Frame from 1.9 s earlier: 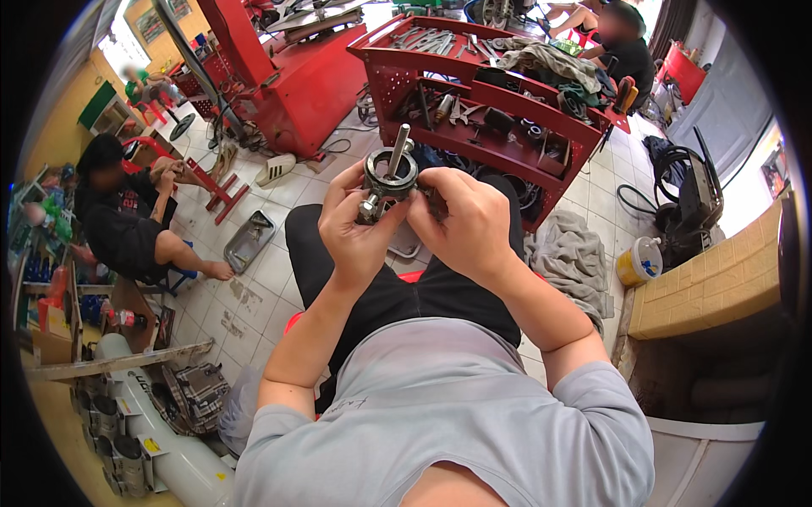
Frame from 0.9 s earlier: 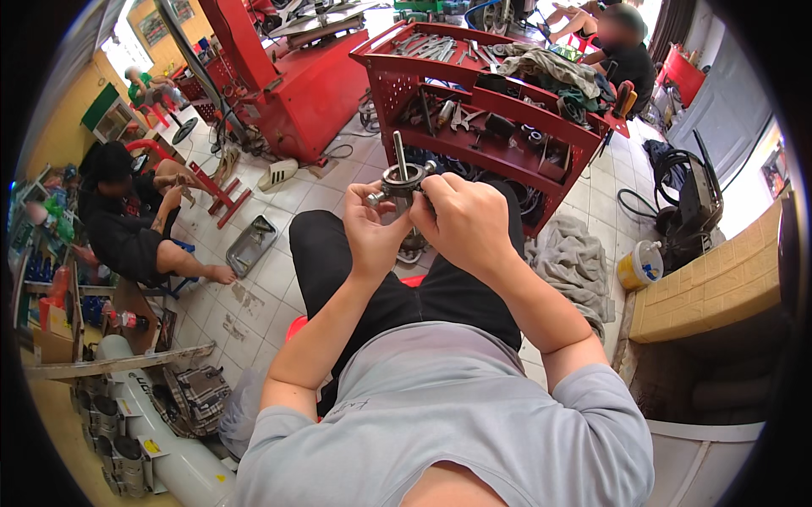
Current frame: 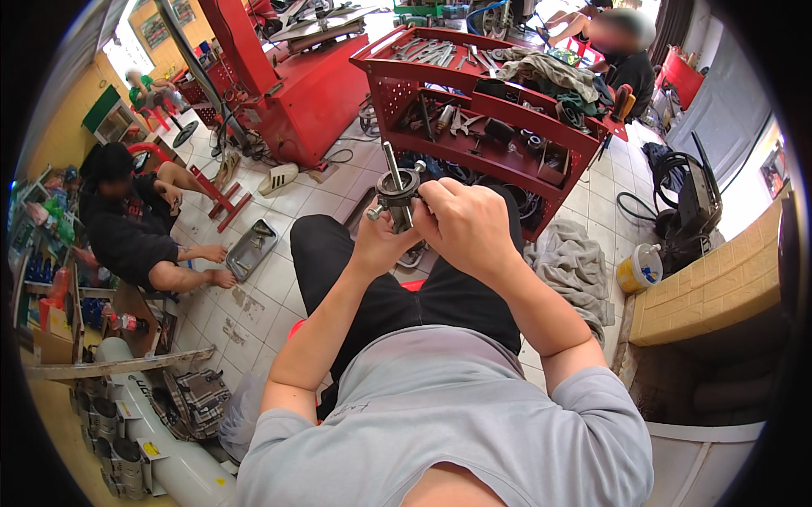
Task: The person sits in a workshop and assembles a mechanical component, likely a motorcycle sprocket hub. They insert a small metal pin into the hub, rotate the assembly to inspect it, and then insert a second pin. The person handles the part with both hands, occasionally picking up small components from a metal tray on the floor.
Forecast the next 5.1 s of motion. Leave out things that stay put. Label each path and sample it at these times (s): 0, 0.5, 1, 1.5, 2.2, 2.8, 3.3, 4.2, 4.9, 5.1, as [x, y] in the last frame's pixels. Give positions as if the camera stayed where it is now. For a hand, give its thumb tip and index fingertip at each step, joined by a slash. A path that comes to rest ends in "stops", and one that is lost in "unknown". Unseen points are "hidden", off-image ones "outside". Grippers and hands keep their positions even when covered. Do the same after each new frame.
dark metal sprocket hub assembly with central rod and side bolts: [398, 194] [394, 195] [397, 193] [396, 194] [395, 197] [410, 204] [418, 216] [413, 149] [432, 172] [430, 174]
left hand: [435, 222]/[414, 224] [424, 225]/[410, 196] [419, 221]/[408, 194] [420, 214]/[404, 187] [417, 216]/[399, 189] [427, 227]/[411, 194] [435, 234]/[416, 203] [418, 174]/[412, 163] [402, 268]/[403, 268] [410, 269]/[413, 270]
right hand: [421, 204]/[435, 206] [422, 208]/[430, 201] [426, 207]/[434, 198] [425, 205]/[431, 197] [427, 211]/[430, 198] [441, 225]/[444, 210] [446, 237]/[449, 227] [404, 153]/[398, 150] [427, 175]/[422, 174] [422, 177]/[424, 180]

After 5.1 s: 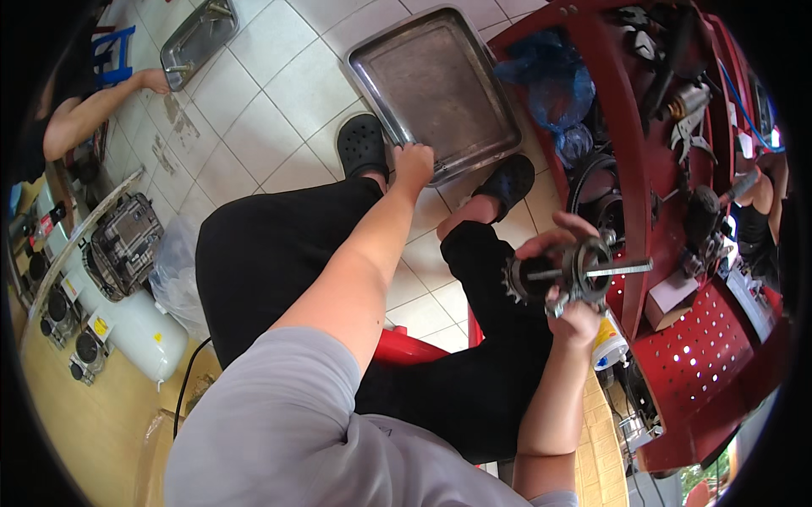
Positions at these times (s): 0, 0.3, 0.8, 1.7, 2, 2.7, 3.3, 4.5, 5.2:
dark metal sprocket hub assembly with central rod and side bolts: [568, 273] [572, 264] [572, 270] [570, 273] [571, 274] [574, 274] [579, 275] [585, 280] [596, 299]
left hand: [426, 159]/[430, 160] [433, 164]/[437, 164] [439, 169]/[440, 169] [444, 174]/[439, 173] [449, 182]/[443, 175] [436, 146]/[436, 143] [431, 167]/[428, 166] [439, 168]/[437, 161] [465, 151]/[456, 144]
right hand: [546, 298]/[555, 210] [553, 295]/[558, 211] [540, 303]/[560, 222] [539, 304]/[559, 222] [539, 303]/[559, 221] [535, 304]/[559, 221] [528, 307]/[554, 229] [540, 319]/[570, 230] [554, 320]/[576, 249]

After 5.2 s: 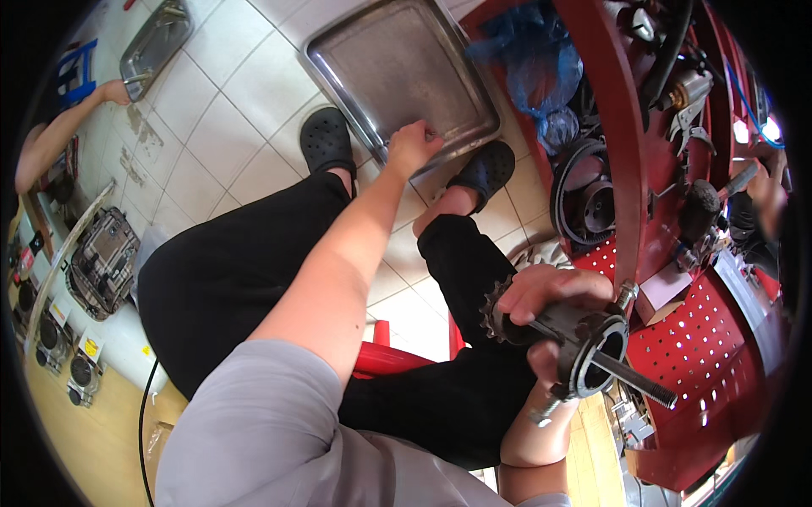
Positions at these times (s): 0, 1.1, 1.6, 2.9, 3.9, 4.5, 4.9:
dark metal sprocket hub assembly with central rod and side bolts: [579, 345] outside outside outside stops
left hand: [438, 139]/[429, 132] outside outside outside outside outside outside
right hand: [527, 370]/[559, 279] outside outside outside outside outside outside

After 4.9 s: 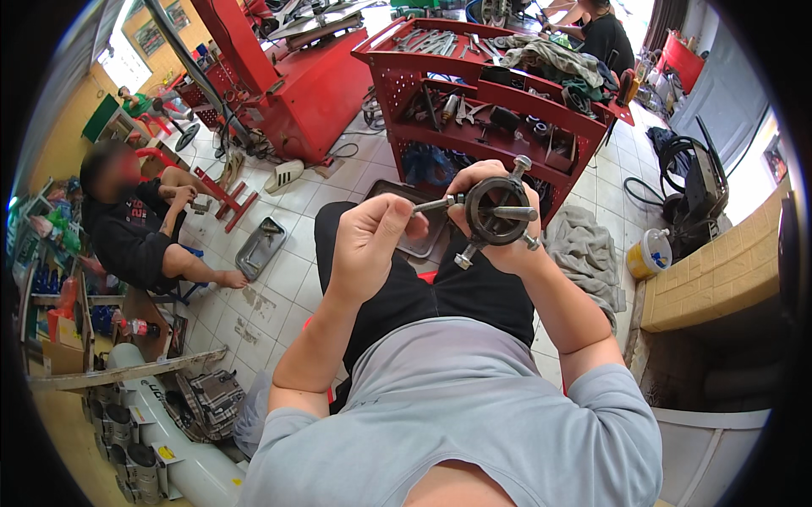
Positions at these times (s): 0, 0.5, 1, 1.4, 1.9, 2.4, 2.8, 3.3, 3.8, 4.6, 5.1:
dark metal sprocket hub assembly with central rod and side bolts: [497, 210] [499, 210] [501, 214] [497, 212] [482, 204] [485, 203] [492, 224] [499, 219] [492, 233] [500, 239] [500, 246]
small silver bolt with nut: [435, 204] [435, 204] [436, 206] [434, 205] [433, 202] [414, 201] [410, 195] [414, 184] [410, 184] [405, 188] [409, 194]
left hand: [407, 207]/[421, 215] [415, 213]/[412, 176] [416, 213]/[426, 204] [419, 216]/[421, 191] [421, 205]/[426, 210] [415, 208]/[411, 192] [412, 201]/[410, 184] [398, 191]/[396, 169] [388, 192]/[390, 172] [383, 195]/[385, 173] [395, 200]/[396, 179]
right hand: [450, 220]/[456, 195] [451, 221]/[458, 193] [451, 220]/[458, 197] [453, 222]/[456, 199] [441, 213]/[446, 194] [443, 221]/[442, 198] [445, 240]/[444, 216] [453, 226]/[453, 205] [459, 250]/[452, 221] [463, 259]/[455, 226] [463, 264]/[456, 231]

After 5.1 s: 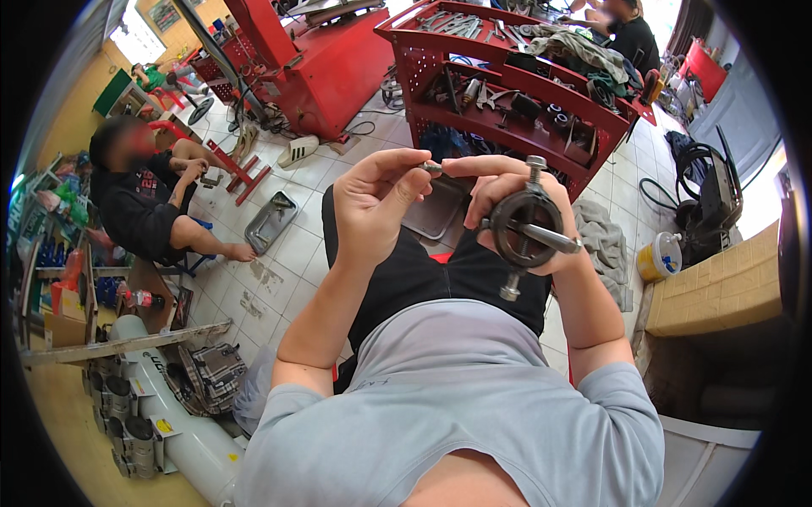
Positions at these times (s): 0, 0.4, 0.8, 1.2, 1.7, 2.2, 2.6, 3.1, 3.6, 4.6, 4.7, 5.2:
dark metal sprocket hub assembly with central rod and side bolts: [525, 228] [531, 235] [524, 225] [525, 230] [522, 240] [517, 222] [517, 223] [522, 243] [515, 228] [513, 243] [509, 233] [517, 231]
small silver bolt with nut: [434, 169] [437, 168] [450, 177] [449, 176] [442, 172] [451, 180] [450, 181] [442, 176] [450, 177] [440, 172] [449, 176] [455, 182]
left hand: [420, 174]/[422, 153] [421, 175]/[422, 151] [429, 182]/[430, 158] [429, 179]/[429, 155] [430, 177]/[430, 155] [431, 184]/[433, 162] [430, 182]/[431, 160] [430, 181]/[431, 160] [430, 179]/[431, 159] [433, 177]/[434, 157] [433, 179]/[433, 156] [432, 186]/[432, 163]
right hand: [486, 245]/[481, 210] [491, 250]/[485, 215] [493, 242]/[487, 207] [495, 250]/[487, 215] [503, 268]/[486, 231] [491, 251]/[482, 209] [492, 247]/[486, 206] [500, 267]/[488, 224] [493, 253]/[484, 209] [493, 259]/[482, 219] [487, 252]/[478, 210] [498, 258]/[484, 214]

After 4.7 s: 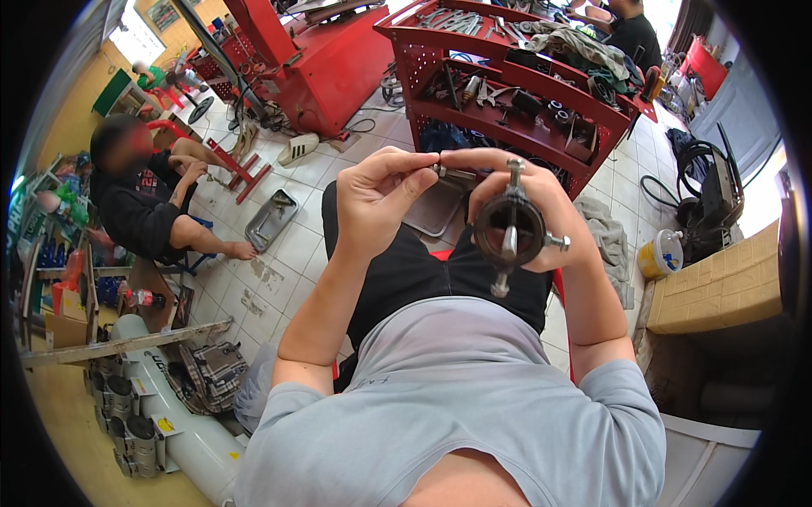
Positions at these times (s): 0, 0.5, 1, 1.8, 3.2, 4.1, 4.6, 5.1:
dark metal sprocket hub assembly with central rod and side bolts: [509, 229] [517, 228] [511, 234] [506, 187] [496, 190] [482, 174] [483, 174] [474, 183]
small silver bolt with nut: [448, 172] [454, 178] [450, 171] [455, 170] [461, 194] [436, 167] [445, 166] [454, 165]
left hand: [432, 175]/[432, 152] [430, 182]/[431, 159] [427, 180]/[425, 153] [431, 184]/[425, 160] [465, 204]/[468, 181] [437, 161]/[448, 160] [441, 162]/[443, 161] [448, 167]/[454, 167]
right hand: [487, 249]/[478, 206] [498, 254]/[483, 210] [490, 256]/[474, 216] [488, 190]/[475, 179] [474, 199]/[462, 179] [464, 173]/[455, 148] [490, 139]/[472, 151] [479, 162]/[451, 164]

